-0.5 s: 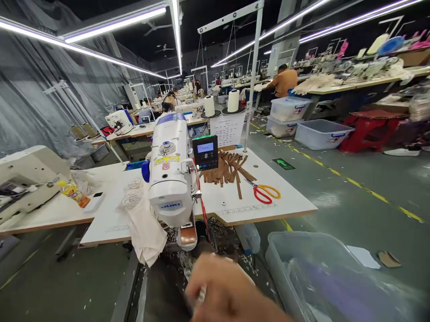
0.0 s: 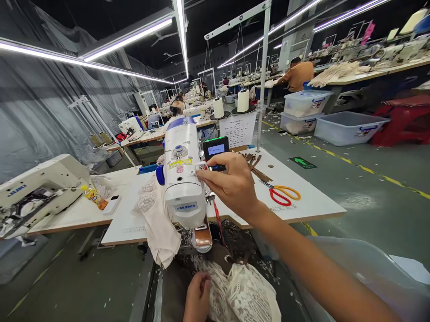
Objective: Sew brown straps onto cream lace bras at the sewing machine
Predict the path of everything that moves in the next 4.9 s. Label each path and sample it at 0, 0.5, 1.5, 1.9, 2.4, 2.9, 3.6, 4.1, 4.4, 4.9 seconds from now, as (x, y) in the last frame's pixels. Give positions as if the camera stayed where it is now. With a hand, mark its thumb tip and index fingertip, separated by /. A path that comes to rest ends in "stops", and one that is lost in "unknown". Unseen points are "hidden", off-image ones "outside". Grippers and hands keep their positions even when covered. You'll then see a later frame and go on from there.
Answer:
red cord with white thread wad: (218, 217) (218, 217) (218, 217) (218, 217) (220, 211) (240, 228) (235, 221) (222, 222) (225, 220) (225, 220)
left hand: (210, 279)/(212, 280) (209, 282)/(214, 285) (235, 290)/(232, 292) (226, 266)/(232, 257) (207, 252)/(210, 248) (203, 246)/(208, 244) (213, 243)/(217, 239) (216, 252)/(218, 249) (215, 254)/(218, 251) (197, 228)/(196, 237)
right hand: (203, 175)/(197, 175) (212, 218)/(209, 223) (227, 241)/(211, 234) (212, 210)/(210, 221) (230, 235)/(228, 242) (281, 233)/(284, 247) (256, 261)/(248, 257) (226, 254)/(222, 271) (226, 251)/(219, 264) (234, 245)/(230, 253)

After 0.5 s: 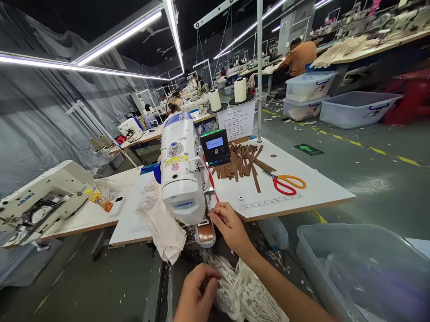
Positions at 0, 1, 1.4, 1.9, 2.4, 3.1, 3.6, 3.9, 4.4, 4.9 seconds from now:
red cord with white thread wad: (214, 188) (214, 188) (214, 188) (225, 206) (245, 221) (241, 213) (226, 213) (229, 211) (227, 213) (225, 207)
left hand: (214, 278)/(220, 281) (240, 285)/(237, 288) (229, 262)/(235, 252) (210, 248)/(213, 244) (205, 243)/(210, 241) (215, 239)/(219, 235) (219, 248)/(221, 245) (218, 250)/(220, 247) (199, 225)/(199, 235) (200, 224)/(199, 236)
right hand: (213, 214)/(210, 220) (228, 237)/(213, 231) (213, 206)/(212, 217) (234, 230)/(232, 237) (288, 225)/(291, 238) (261, 255)/(253, 251) (229, 249)/(226, 267) (229, 247)/(223, 260) (238, 240)/(235, 248) (214, 228)/(211, 225)

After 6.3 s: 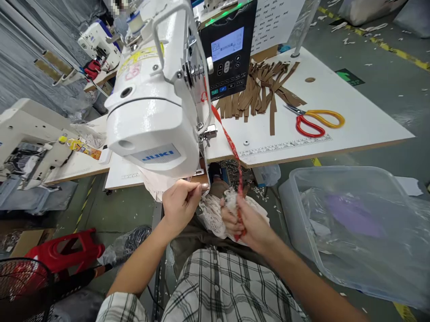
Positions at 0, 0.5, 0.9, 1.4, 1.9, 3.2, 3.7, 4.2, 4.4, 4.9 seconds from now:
red cord with white thread wad: (237, 165) (220, 173) (218, 169) (212, 172) (226, 166) (214, 146) stops
left hand: (199, 188)/(199, 190) (203, 205)/(204, 205) (200, 201)/(202, 203) (199, 208)/(201, 204) (201, 205)/(202, 204) (194, 179)/(195, 184) (192, 178)/(193, 188) (192, 177)/(191, 186) (194, 176)/(191, 185) (196, 179)/(193, 187)
right hand: (237, 191)/(223, 204) (214, 200)/(211, 215) (227, 191)/(223, 205) (215, 200)/(212, 226) (222, 197)/(207, 207) (280, 200)/(287, 192) (265, 201)/(268, 194) (243, 191)/(242, 186) (211, 180)/(202, 174) (201, 174)/(195, 177)

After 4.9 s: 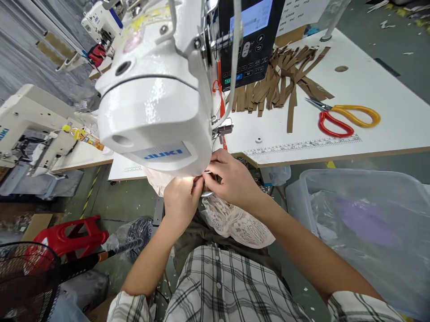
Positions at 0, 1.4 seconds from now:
left hand: (201, 177)/(197, 185) (199, 186)/(199, 179)

